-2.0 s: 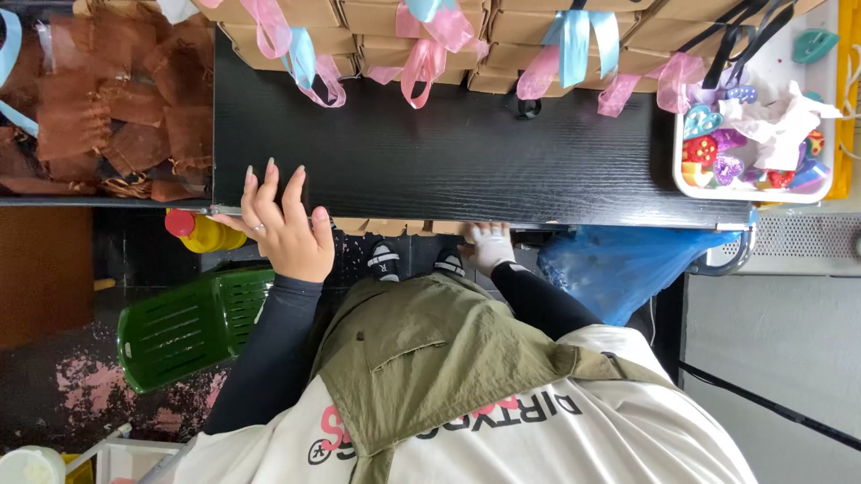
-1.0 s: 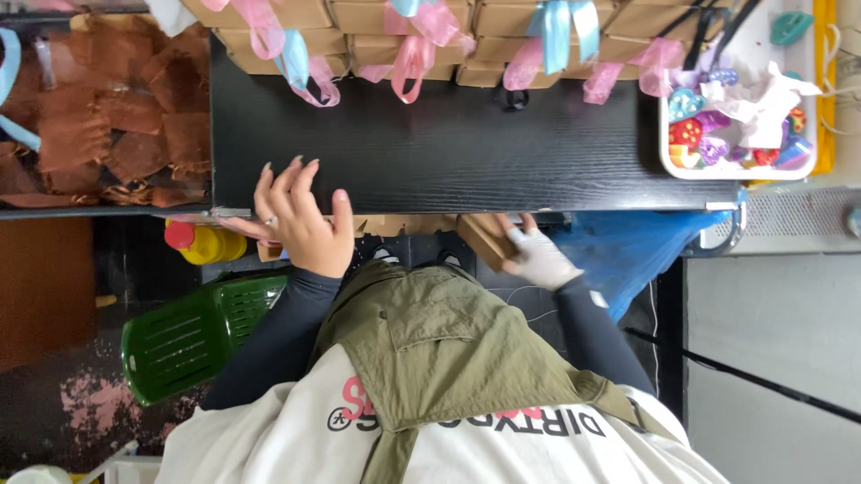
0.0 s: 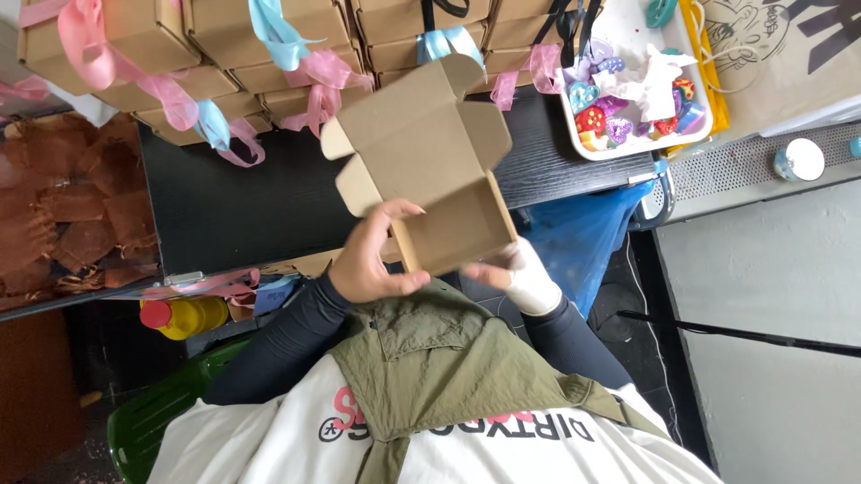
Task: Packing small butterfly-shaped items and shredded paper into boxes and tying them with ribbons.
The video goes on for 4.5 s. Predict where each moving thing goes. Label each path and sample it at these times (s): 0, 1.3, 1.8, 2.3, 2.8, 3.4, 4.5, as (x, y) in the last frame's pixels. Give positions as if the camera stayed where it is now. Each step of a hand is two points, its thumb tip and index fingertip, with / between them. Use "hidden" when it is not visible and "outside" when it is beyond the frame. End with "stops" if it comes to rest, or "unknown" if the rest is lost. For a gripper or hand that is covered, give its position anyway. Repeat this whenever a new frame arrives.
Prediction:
brown cardboard box with flip lid: (428, 175) (409, 125) stops
blue plastic bag: (581, 242) (572, 230) (566, 227) (564, 226) (570, 223) stops
left hand: (424, 279)/(413, 207) (490, 267)/(483, 241) (476, 257)/(471, 221) (474, 263)/(474, 231) (480, 264)/(473, 221) (478, 257)/(470, 237) (474, 259)/(469, 240)
right hand: (471, 274)/(462, 235) (499, 213)/(481, 211) (505, 277)/(510, 279) (497, 250)/(505, 246) (484, 246)/(493, 215) (479, 249)/(492, 231) (520, 262)/(517, 220)

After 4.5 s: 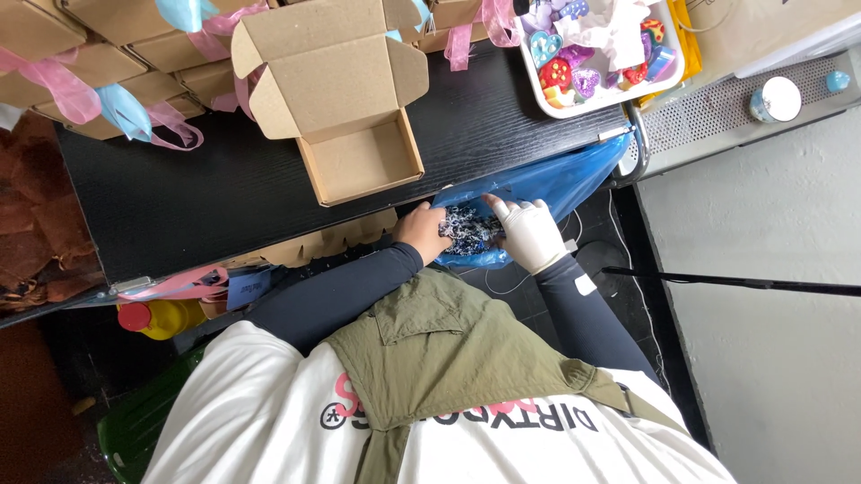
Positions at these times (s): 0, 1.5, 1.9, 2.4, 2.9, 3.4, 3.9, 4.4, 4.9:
clump of blue, black and white shredded paper: (467, 229) (474, 233) (411, 225) (392, 214) (370, 201) (370, 149) (369, 156) (375, 162) (370, 151)
blue plastic bag: (538, 192) (520, 198) stops
left hand: (449, 241)/(442, 221) (446, 193)/(489, 207) (390, 181)/(406, 195) (410, 215)/(425, 172) (347, 193)/(363, 125) (385, 150)/(373, 101) (349, 175)/(338, 173) (363, 202)/(331, 185) (371, 180)/(341, 171)
right hand: (494, 241)/(488, 197) (464, 227)/(483, 212) (424, 239)/(417, 225) (388, 274)/(368, 222) (390, 309)/(364, 219) (402, 192)/(398, 157) (384, 197)/(382, 164) (398, 217)/(404, 179) (385, 203)/(389, 173)

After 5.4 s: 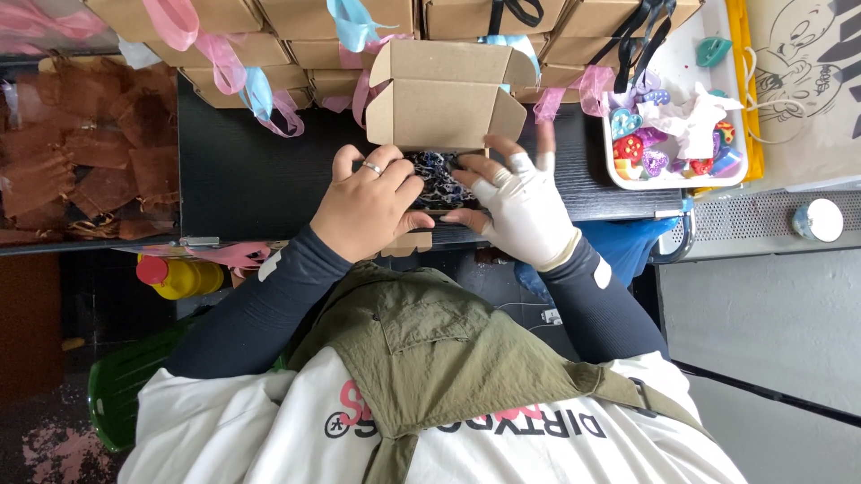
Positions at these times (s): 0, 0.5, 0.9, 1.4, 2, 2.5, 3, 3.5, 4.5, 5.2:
clump of blue, black and white shredded paper: (437, 181) (436, 175) (433, 179) (429, 187) (407, 177) (448, 192) stops
crumpled white tissue: (693, 122) (693, 122) (693, 122) (693, 122) (693, 122) (693, 122) (715, 137) (701, 158) (670, 117) (610, 247)
blue-violet dotted heart: (654, 98) (654, 98) (654, 98) (654, 98) (654, 98) (654, 98) (654, 98) (654, 98) (675, 121) (562, 199)
left hand: (436, 223)/(409, 190) (434, 232)/(417, 200) (423, 224)/(400, 199) (414, 207)/(391, 184) (401, 217)/(392, 185) (442, 233)/(439, 196) (448, 223)/(417, 163) (448, 221)/(419, 166) (435, 220)/(415, 159) (437, 217)/(448, 192)
right hand: (449, 221)/(459, 176) (452, 247)/(456, 197) (454, 235)/(467, 199) (454, 242)/(467, 208) (395, 267)/(396, 200) (675, 160)/(724, 123) (724, 135)/(729, 134) (677, 102)/(704, 105) (645, 136)/(686, 101) (573, 206)/(569, 162)

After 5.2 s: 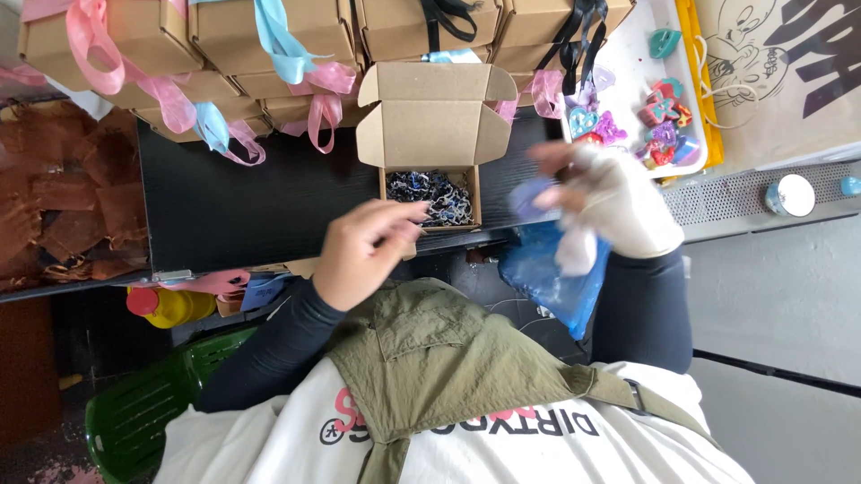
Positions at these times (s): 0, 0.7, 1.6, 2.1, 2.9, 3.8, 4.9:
crumpled white tissue: (577, 242) (479, 213) (463, 255) (472, 273) (460, 259) (609, 150) (717, 134)
blue-violet dotted heart: (531, 199) (446, 257) (430, 249) (419, 253) (454, 289) (320, 219) (321, 215)
magenta butterfly: (608, 128) (608, 128) (608, 128) (608, 128) (608, 128) (608, 128) (648, 115)
left hand: (413, 228)/(420, 204) (429, 269)/(438, 206) (432, 272)/(403, 178) (423, 280)/(426, 224) (453, 322)/(467, 271) (338, 233)/(313, 204) (347, 228)/(298, 182)
right hand: (543, 204)/(535, 163) (496, 212)/(485, 157) (441, 271)/(446, 227) (486, 252)/(472, 233) (464, 292)/(416, 250) (578, 174)/(607, 140) (657, 135)/(670, 124)

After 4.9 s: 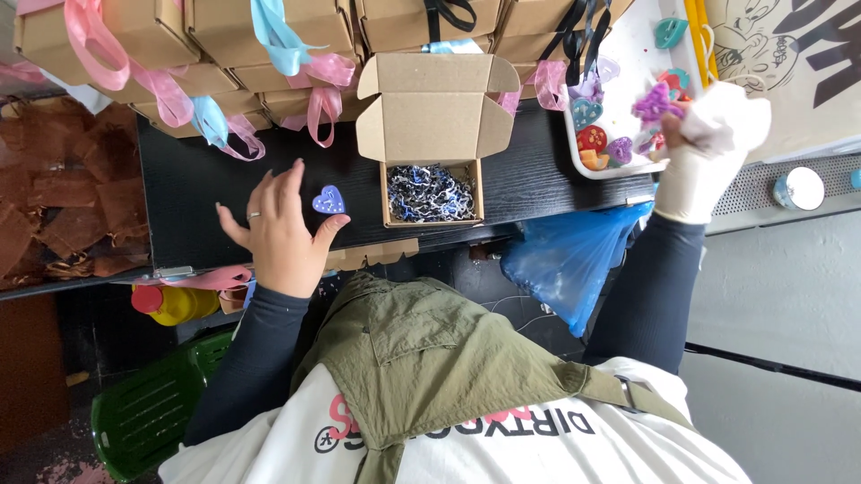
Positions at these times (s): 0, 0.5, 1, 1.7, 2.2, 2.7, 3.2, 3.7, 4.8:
crumpled white tissue: (727, 118) (549, 234) (461, 246) (503, 213) (472, 310) (472, 268) (495, 241) (476, 252) (631, 74)
magenta butterfly: (655, 104) (463, 259) (453, 277) (438, 256) (419, 231) (433, 240) (438, 238) (426, 244) (314, 228)
left hand: (350, 215)/(301, 169) (450, 288)/(462, 210) (439, 298)/(422, 188) (442, 293)/(446, 232) (421, 267)/(422, 213) (435, 270)/(443, 220) (443, 264)/(431, 217) (443, 285)/(430, 215) (329, 244)/(307, 203)
right hand: (664, 122)/(678, 111) (492, 239)/(495, 237) (485, 283)/(437, 231) (524, 242)/(496, 200) (464, 292)/(473, 275) (445, 263)/(459, 226) (464, 234)/(470, 218) (444, 259)/(451, 224) (625, 103)/(660, 82)

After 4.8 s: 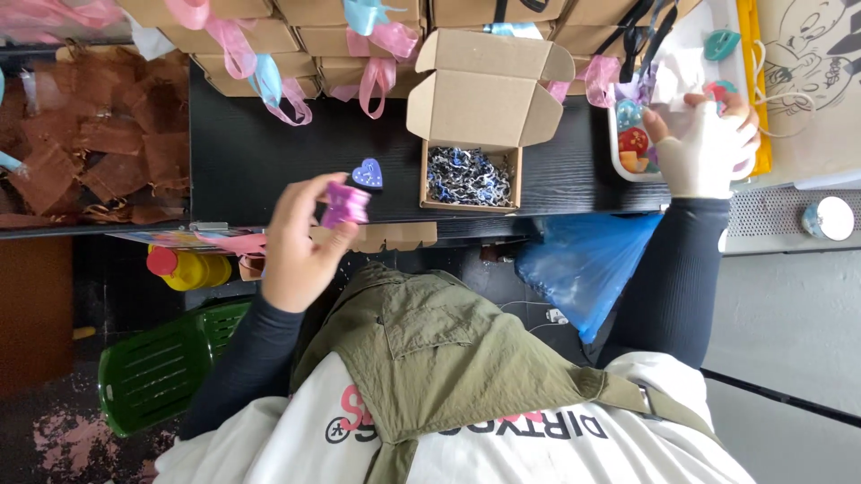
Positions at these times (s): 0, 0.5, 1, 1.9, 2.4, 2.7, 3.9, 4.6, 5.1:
magenta butterfly: (346, 204) (329, 192) (333, 186) stops
brown organza pouch: hidden (172, 165) (172, 165) (127, 137) (111, 124) stops
small black pouch: hidden hidden hidden hidden hidden (174, 187) (304, 221) (339, 223) (321, 273)
left hand: (361, 221)/(341, 178) (330, 217)/(336, 170) (303, 185)/(318, 145) (131, 125)/(115, 126) (159, 186)/(163, 170) (190, 193)/(179, 186) (301, 203)/(290, 195) (325, 208)/(322, 204) (320, 310)/(356, 250)
right hand: (667, 113)/(707, 96) (475, 215)/(485, 188) (470, 204)/(496, 166) (386, 229)/(383, 221) (384, 230)/(382, 222) (381, 228)/(380, 221) (304, 249)/(308, 219) (329, 260)/(360, 238) (336, 280)/(365, 271)

